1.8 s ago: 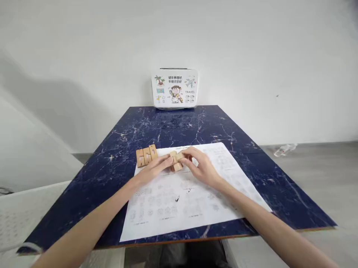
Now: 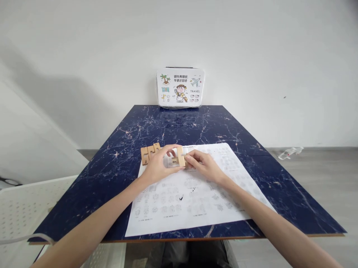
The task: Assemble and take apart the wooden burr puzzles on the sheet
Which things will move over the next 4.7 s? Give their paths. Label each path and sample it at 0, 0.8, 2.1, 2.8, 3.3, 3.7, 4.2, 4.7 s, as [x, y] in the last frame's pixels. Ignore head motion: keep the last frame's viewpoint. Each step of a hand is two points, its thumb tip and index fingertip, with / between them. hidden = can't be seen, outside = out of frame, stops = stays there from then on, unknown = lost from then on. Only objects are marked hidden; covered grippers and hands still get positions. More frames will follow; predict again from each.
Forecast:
pale wooden burr puzzle: [180, 158] [187, 162] [175, 161] [174, 160] [170, 158] [171, 158] [172, 158] [179, 160]
left hand: [183, 167]/[180, 147] [184, 171]/[181, 157] [182, 166]/[180, 153] [182, 167]/[179, 151] [172, 171]/[166, 146] [167, 162]/[165, 150] [169, 167]/[169, 151] [184, 162]/[184, 156]
right hand: [186, 156]/[185, 161] [193, 150]/[194, 158] [185, 162]/[182, 158] [185, 162]/[182, 157] [181, 173]/[173, 163] [179, 174]/[170, 164] [180, 172]/[173, 159] [193, 158]/[190, 146]

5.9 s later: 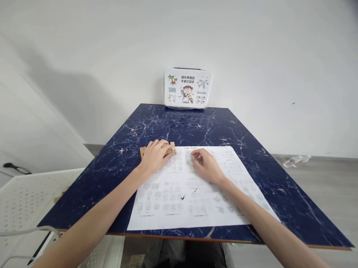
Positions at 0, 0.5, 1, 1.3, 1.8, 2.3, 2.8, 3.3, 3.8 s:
brown wooden cross puzzle: [147, 153] [154, 154] [154, 153] [152, 151] [145, 147] [142, 145] [168, 160] [197, 162] [192, 162]
left hand: [175, 153]/[173, 148] [161, 164]/[155, 144] [162, 161]/[157, 145] [159, 156]/[154, 143] [153, 151]/[145, 138] [150, 148]/[142, 137] [174, 165]/[167, 146] [203, 173]/[201, 152] [187, 175]/[184, 153]
right hand: [196, 160]/[192, 156] [196, 160]/[192, 157] [196, 160]/[191, 158] [196, 160]/[191, 158] [196, 161]/[192, 159] [196, 160]/[191, 158] [200, 156]/[195, 153] [202, 153]/[198, 151] [199, 174]/[194, 150]

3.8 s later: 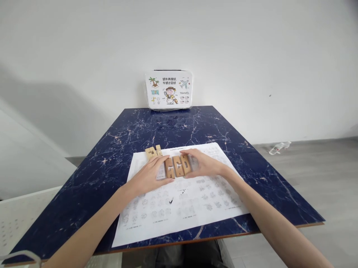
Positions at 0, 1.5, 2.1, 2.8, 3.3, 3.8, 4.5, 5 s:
brown wooden cross puzzle: [178, 166] [177, 168] [175, 162] [173, 165] [174, 167] [175, 167] [173, 164] [171, 161]
left hand: [174, 179]/[171, 157] [167, 181]/[163, 177] [163, 155]/[166, 163] [165, 158]/[170, 163] [170, 161]/[175, 165] [172, 161]/[173, 169] [170, 159]/[173, 165] [165, 156]/[166, 164]
right hand: [186, 177]/[180, 154] [185, 176]/[182, 155] [181, 168]/[178, 150] [174, 180]/[172, 152] [171, 182]/[167, 154] [173, 182]/[167, 154] [172, 182]/[171, 148] [175, 176]/[175, 151]

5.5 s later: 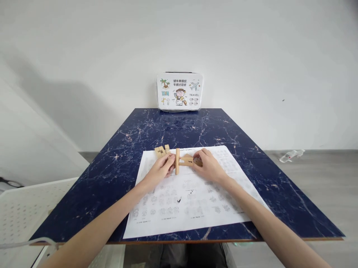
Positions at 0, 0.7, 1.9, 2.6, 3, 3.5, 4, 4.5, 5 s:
brown wooden cross puzzle: [182, 161] [183, 166] [182, 171] [177, 177] [174, 178] [185, 155] [213, 145] stops
left hand: [177, 155]/[177, 163] [179, 158]/[177, 169] [181, 163]/[176, 168] [180, 163]/[181, 168] [178, 161]/[184, 163] [173, 152]/[179, 154] [166, 153]/[166, 152] [173, 161]/[165, 145] [173, 161]/[169, 148]
right hand: [193, 162]/[193, 159] [198, 147]/[196, 150] [187, 162]/[184, 163] [183, 170]/[185, 170] [182, 175]/[184, 176] [194, 152]/[194, 155] [216, 141]/[219, 148] [199, 148]/[200, 147] [197, 152]/[201, 144]

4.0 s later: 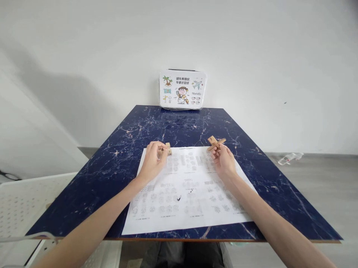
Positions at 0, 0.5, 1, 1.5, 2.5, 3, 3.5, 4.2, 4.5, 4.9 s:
pale wooden burr puzzle: [166, 149] [164, 151] [166, 153] [166, 153] [175, 163] [178, 161] [184, 157] [183, 160] stops
left hand: [167, 151]/[167, 150] [173, 159]/[165, 143] [174, 159]/[170, 146] [174, 160]/[166, 146] [178, 173]/[180, 159] [175, 169]/[176, 152] [177, 156]/[183, 157] [178, 157]/[182, 161] [179, 159]/[181, 164] [181, 157]/[182, 163]
right hand: [217, 141]/[220, 148] [201, 147]/[201, 146] [198, 151]/[202, 143] [202, 153]/[207, 147] [181, 173]/[179, 159] [186, 168]/[186, 153] [189, 161]/[190, 145] [189, 167]/[185, 148] [186, 170]/[182, 151] [185, 169]/[184, 155]

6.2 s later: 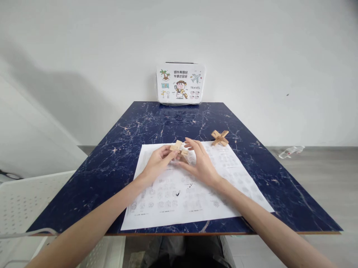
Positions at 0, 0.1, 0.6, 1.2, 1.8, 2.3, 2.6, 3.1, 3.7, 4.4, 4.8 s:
left hand: [180, 151]/[180, 151] [176, 148]/[176, 148] [173, 147]/[175, 146] [175, 150]/[178, 150] [177, 154]/[179, 148] [176, 153]/[179, 150] [175, 152]/[178, 149] [178, 157]/[177, 144] [184, 164]/[178, 145] [184, 164]/[178, 146] [184, 161]/[178, 152]
right hand: [178, 163]/[182, 141] [179, 162]/[182, 146] [186, 156]/[187, 159] [187, 148]/[185, 156] [188, 149]/[186, 165] [185, 154]/[181, 167] [184, 155]/[179, 165] [183, 152]/[175, 157] [185, 153]/[175, 156] [184, 156]/[178, 151] [184, 154]/[179, 153]

